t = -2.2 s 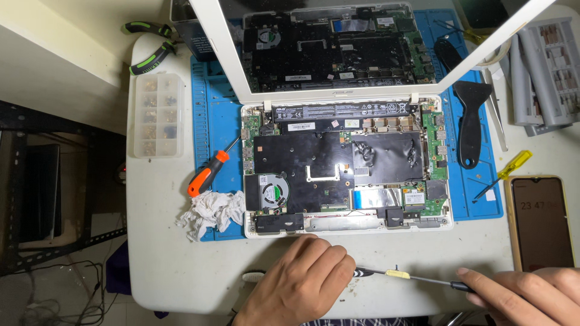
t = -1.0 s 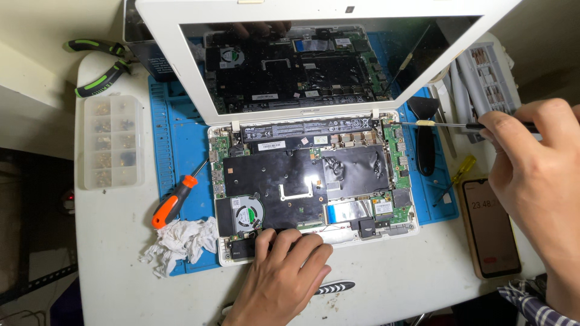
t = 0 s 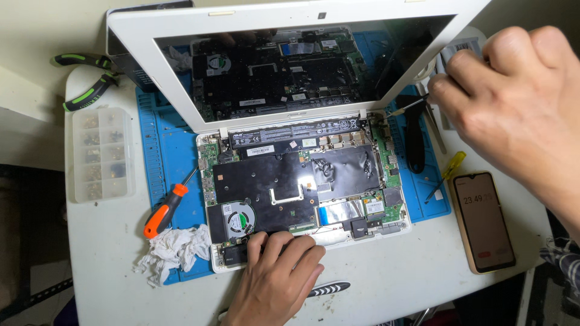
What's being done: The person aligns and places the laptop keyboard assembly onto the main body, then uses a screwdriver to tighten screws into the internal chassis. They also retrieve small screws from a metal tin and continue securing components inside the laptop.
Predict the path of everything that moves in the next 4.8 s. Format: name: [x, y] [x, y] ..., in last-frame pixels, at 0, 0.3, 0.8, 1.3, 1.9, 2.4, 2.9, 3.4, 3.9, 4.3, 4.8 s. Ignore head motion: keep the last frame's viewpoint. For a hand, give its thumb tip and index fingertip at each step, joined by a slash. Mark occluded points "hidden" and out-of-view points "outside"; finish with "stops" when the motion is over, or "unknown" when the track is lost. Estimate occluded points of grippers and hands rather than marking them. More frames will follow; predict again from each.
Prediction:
long black-handled screwdriver with yellow tape: [419, 101] [414, 105] [410, 108] [405, 109] [405, 106] [403, 105] [411, 103] [405, 105] stops
left hand: [318, 268]/[320, 253] [320, 267]/[319, 254] [319, 268]/[320, 258] [332, 272]/[328, 236] [377, 175]/[377, 150] [377, 176]/[375, 153] [379, 172]/[376, 147] [378, 174]/[374, 150] [377, 171]/[375, 147] [376, 170]/[373, 148] [375, 172]/[376, 144]
right hand: [450, 57]/[465, 97] [459, 58]/[455, 92] [468, 67]/[465, 103] [458, 64]/[453, 101] [456, 66]/[449, 93] [456, 59]/[450, 90] [455, 70]/[453, 79] [416, 66]/[447, 96] [433, 76]/[443, 81] [430, 69]/[447, 80] [429, 67]/[438, 78]

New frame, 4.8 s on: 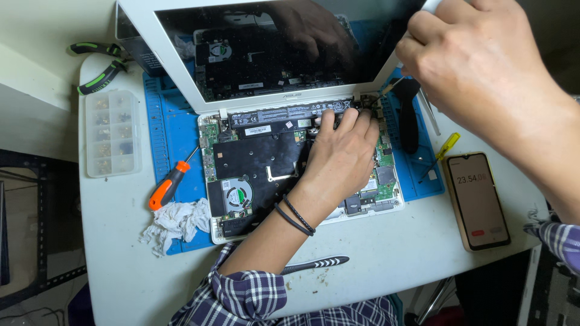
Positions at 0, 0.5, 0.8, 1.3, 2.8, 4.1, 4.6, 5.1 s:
long black-handled screwdriver with yellow tape: [397, 82] [402, 83] [404, 84] [401, 85] [347, 258] [376, 258] [455, 188] [446, 158]
left hand: [370, 152]/[371, 124] [364, 152]/[375, 122] [367, 152]/[375, 126] [342, 151]/[367, 122] [313, 266]/[313, 258] [296, 248]/[299, 243] [338, 254]/[335, 238] [339, 255]/[347, 257]
right hand: [416, 45]/[426, 55] [445, 48]/[435, 56] [418, 67]/[439, 63] [440, 51]/[425, 63] [369, 250]/[359, 243] [407, 254]/[400, 243] [491, 206]/[485, 187] [511, 166]/[475, 159]

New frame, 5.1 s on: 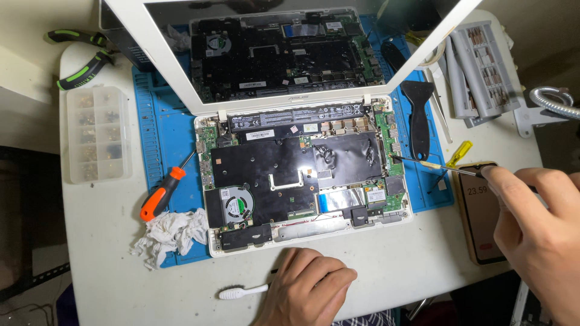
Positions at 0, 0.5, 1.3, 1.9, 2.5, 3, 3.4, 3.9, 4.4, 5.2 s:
long black-handled screwdriver with yellow tape: [458, 170] [443, 162] [443, 139] [433, 144] [436, 143] [433, 143] [437, 141] [434, 142] [432, 148] [434, 147]
right hand: [528, 183]/[490, 174] [506, 171]/[468, 152] [452, 129]/[477, 116] [437, 130]/[481, 132] [454, 127]/[489, 143] [456, 123]/[485, 139] [466, 118]/[476, 120] [465, 126]/[487, 135] [472, 119]/[474, 138] [449, 123]/[488, 151]

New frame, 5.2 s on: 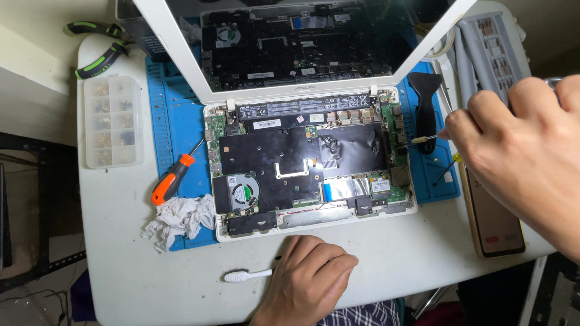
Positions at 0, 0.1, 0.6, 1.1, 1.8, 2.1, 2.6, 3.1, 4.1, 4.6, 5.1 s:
long black-handled screwdriver with yellow tape: [437, 136] [439, 136] [440, 136] [513, 212] [478, 275] [461, 275] [451, 271] [454, 278] [445, 284] [442, 279] [470, 133]
left hand: [344, 261]/[351, 262] [343, 263]/[351, 263] [344, 262]/[351, 261] [347, 263]/[352, 263] [378, 268]/[379, 239] [374, 267]/[378, 258] [368, 266]/[372, 263] [369, 268]/[364, 267] [346, 261]/[348, 272] [346, 252]/[348, 266] [354, 272]/[348, 264]
right hand: [452, 112]/[491, 139] [468, 115]/[478, 128] [485, 113]/[487, 137] [544, 220]/[547, 214] [517, 274]/[505, 263] [491, 270]/[482, 263] [479, 267]/[472, 261] [483, 274]/[476, 266] [484, 296]/[479, 268] [477, 282]/[481, 266] [510, 131]/[501, 138]

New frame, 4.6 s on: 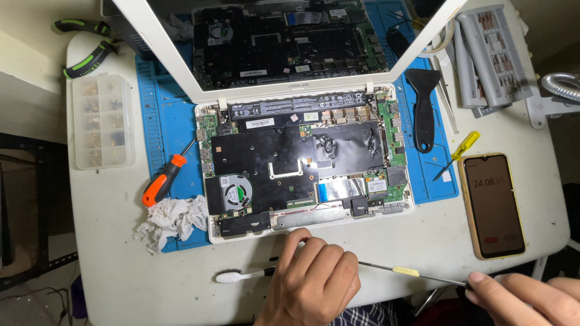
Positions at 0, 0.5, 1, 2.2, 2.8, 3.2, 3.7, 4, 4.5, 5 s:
long black-handled screwdriver with yellow tape: [440, 279] [468, 130] [458, 114] [435, 98] [432, 96] [434, 94] [434, 99] [446, 110] [417, 248] [386, 242]
left hand: [340, 253]/[341, 268] [349, 273]/[342, 265] [329, 258]/[331, 265] [335, 260]/[329, 270] [338, 262]/[333, 267] [338, 262]/[332, 267] [336, 262]/[331, 269] [334, 266]/[333, 262] [322, 273]/[325, 262] [317, 262]/[316, 254]
right hand: [474, 282]/[478, 266] [509, 127]/[500, 136] [494, 109]/[485, 116] [464, 59]/[483, 92] [480, 47]/[493, 94] [469, 62]/[499, 84] [493, 65]/[481, 88] [491, 105]/[487, 106] [444, 247]/[437, 236] [407, 233]/[406, 231]

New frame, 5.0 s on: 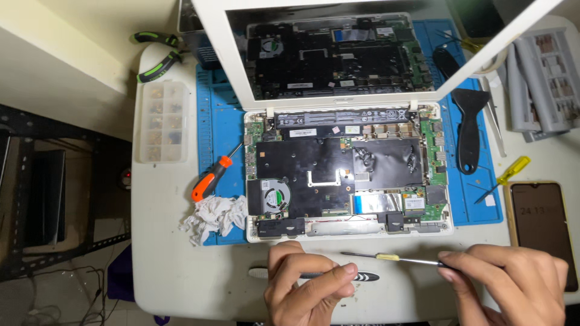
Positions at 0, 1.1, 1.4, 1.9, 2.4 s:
long black-handled screwdriver with yellow tape: [421, 262] [422, 63] [414, 95] [401, 196] [410, 306]
dark metal tin of screws: [196, 34] [196, 34] [196, 34] [196, 34] [232, 24]
left hand: [353, 272]/[354, 264] [302, 246]/[298, 231] [297, 238]/[292, 235] [224, 208]/[224, 197] [221, 66]/outside
right hand: [445, 255]/[444, 252] outside [446, 21]/[437, 21] [454, 104]/[440, 81] [418, 269]/[395, 248]

